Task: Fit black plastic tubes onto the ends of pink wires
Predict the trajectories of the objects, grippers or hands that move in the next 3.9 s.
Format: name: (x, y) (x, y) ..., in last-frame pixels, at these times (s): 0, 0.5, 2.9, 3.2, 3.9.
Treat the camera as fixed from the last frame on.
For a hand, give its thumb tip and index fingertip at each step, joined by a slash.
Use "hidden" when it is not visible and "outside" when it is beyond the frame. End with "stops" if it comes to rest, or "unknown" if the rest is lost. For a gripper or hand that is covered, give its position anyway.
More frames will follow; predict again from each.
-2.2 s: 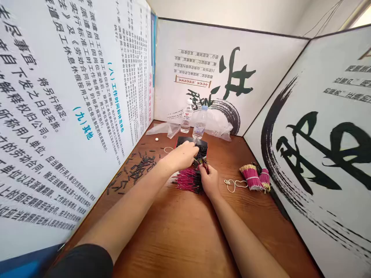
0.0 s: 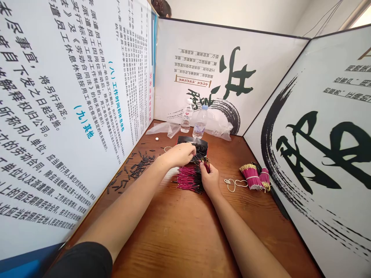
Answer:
left hand: (192, 154)/(193, 157) (192, 153)/(194, 157) (202, 159)/(200, 163) (201, 157)/(199, 160) (189, 162)/(188, 161)

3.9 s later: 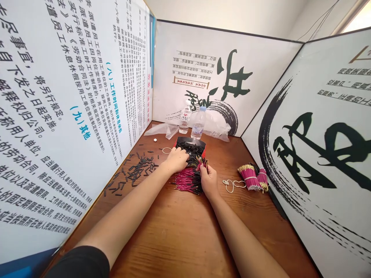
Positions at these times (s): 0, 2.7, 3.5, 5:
bunch of pink wires with black tube ends: (203, 163) (202, 163) (204, 166) (214, 184)
left hand: (187, 163)/(186, 162) (245, 277)/(223, 259) unknown
right hand: (201, 165)/(198, 171) (201, 166)/(197, 171) (202, 167)/(198, 172) (212, 186)/(210, 192)

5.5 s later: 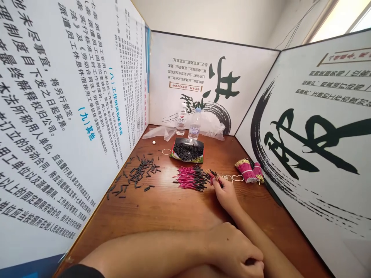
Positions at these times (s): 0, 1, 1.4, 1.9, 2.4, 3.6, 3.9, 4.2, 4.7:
bunch of pink wires with black tube ends: (215, 177) (216, 178) (217, 179) (216, 178) hidden (218, 175) (212, 166) stops
left hand: (262, 271)/(247, 267) (263, 269)/(248, 264) (260, 263)/(246, 259) (261, 267)/(247, 262) (227, 166)/(223, 174) (190, 146)/(187, 150) (189, 146)/(189, 149) (190, 156)/(190, 151) (190, 154)/(190, 156)

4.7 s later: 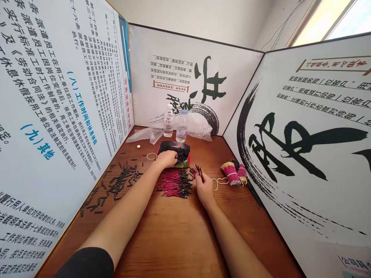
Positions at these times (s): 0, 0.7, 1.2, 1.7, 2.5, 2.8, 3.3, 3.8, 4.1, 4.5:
bunch of pink wires with black tube ends: (197, 172) (197, 172) (197, 173) (197, 172) (197, 172) (196, 172) (197, 172) (193, 182) stops
left hand: (176, 160)/(176, 161) (176, 156)/(178, 155) (174, 155)/(177, 154) (173, 156)/(178, 156) (176, 159)/(175, 161) (176, 156)/(177, 157) (186, 153)/(185, 154) (176, 174)/(176, 175) (178, 174)/(180, 176) (178, 174)/(180, 176)
right hand: (196, 174)/(193, 180) (196, 174)/(194, 180) (196, 174)/(194, 180) (196, 174)/(193, 179) (197, 174)/(194, 180) (196, 174)/(194, 180) (197, 174)/(193, 179) (188, 183)/(188, 192) stops

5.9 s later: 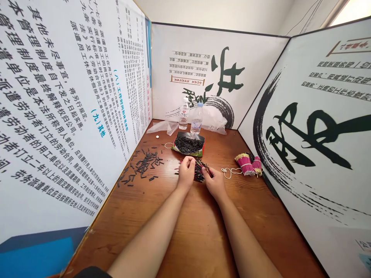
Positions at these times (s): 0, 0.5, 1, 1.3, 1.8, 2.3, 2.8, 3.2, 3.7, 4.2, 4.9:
left hand: (194, 159)/(196, 162) (198, 161)/(198, 164) (197, 160)/(199, 165) (197, 160)/(198, 166) (198, 160)/(198, 166) (198, 161)/(198, 165) (195, 160)/(197, 163) (197, 164)/(201, 161) (196, 165)/(198, 161) (195, 144)/(197, 145) (197, 143)/(193, 146)
right hand: (202, 169)/(204, 178) (203, 169)/(202, 177) (204, 168)/(202, 173) (204, 168)/(202, 172) (203, 168)/(201, 172) (203, 168)/(200, 171) (203, 168)/(201, 172) (205, 166)/(202, 169) (206, 166)/(202, 167) (208, 165)/(203, 165) (208, 164)/(203, 169)

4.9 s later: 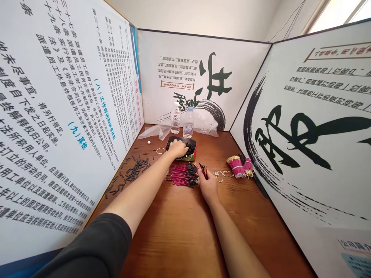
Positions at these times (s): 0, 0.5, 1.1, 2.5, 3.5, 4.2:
left hand: (188, 148)/(185, 151) (183, 148)/(181, 151) (181, 150)/(182, 150) (191, 161)/(193, 161) stops

